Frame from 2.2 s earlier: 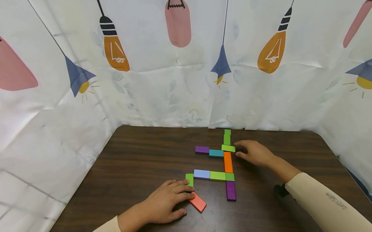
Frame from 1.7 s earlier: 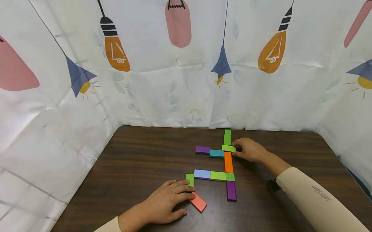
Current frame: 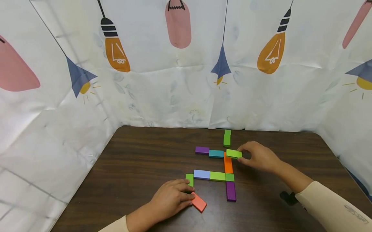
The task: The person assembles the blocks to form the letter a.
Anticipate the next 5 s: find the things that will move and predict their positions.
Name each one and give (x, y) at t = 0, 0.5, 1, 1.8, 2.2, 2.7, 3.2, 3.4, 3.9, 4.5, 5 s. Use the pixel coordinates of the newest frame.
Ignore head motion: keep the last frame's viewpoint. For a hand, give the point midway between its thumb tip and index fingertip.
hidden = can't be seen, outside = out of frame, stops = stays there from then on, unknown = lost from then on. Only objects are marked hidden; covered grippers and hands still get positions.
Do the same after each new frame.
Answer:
light green rectangular block: (234, 153) (228, 171) (224, 187) (219, 199) (217, 202) (216, 204) (217, 205) stops
left hand: (188, 203) (188, 204) (187, 204) (187, 212) stops
right hand: (234, 159) (229, 176) (224, 191) (219, 205) (217, 207) (216, 208) (216, 209) (216, 210) (217, 209) (227, 179) (233, 153)

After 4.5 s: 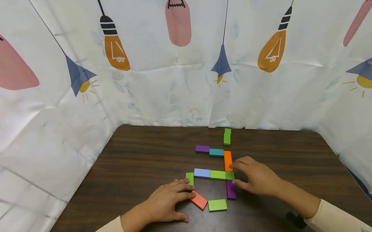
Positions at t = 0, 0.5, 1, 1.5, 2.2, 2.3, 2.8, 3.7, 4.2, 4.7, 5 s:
small green square block: (228, 130) (228, 130) (228, 130) (228, 131) (238, 135) (240, 136) (244, 140) (247, 150) (246, 157) (243, 166) (241, 173)
right hand: (227, 178) (233, 151) (230, 141) (228, 137) (237, 139) (238, 139) (240, 143) (243, 151) (242, 161) (240, 170) (238, 177)

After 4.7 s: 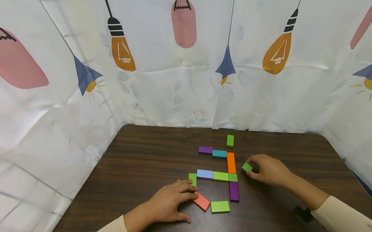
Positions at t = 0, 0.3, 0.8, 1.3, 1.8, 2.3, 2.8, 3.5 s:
small green square block: (247, 168) (245, 175) (242, 187) (240, 198) (239, 205) (238, 208) stops
right hand: (244, 172) (242, 179) (238, 192) (235, 204) (233, 212) (234, 216) (235, 218) (235, 207)

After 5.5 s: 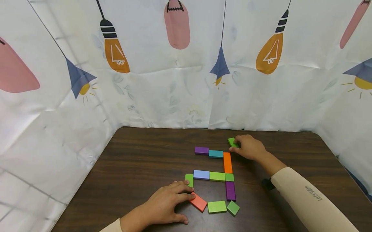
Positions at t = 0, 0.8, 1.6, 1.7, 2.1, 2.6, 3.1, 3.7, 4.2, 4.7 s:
green rectangular block: (233, 142) (243, 150) (246, 168) (246, 170) (247, 182) (248, 195) (248, 204) (250, 214) (248, 217) hidden
right hand: (228, 148) (242, 154) (244, 174) (244, 177) (244, 189) (246, 203) (247, 214) (249, 223) (246, 227) unknown

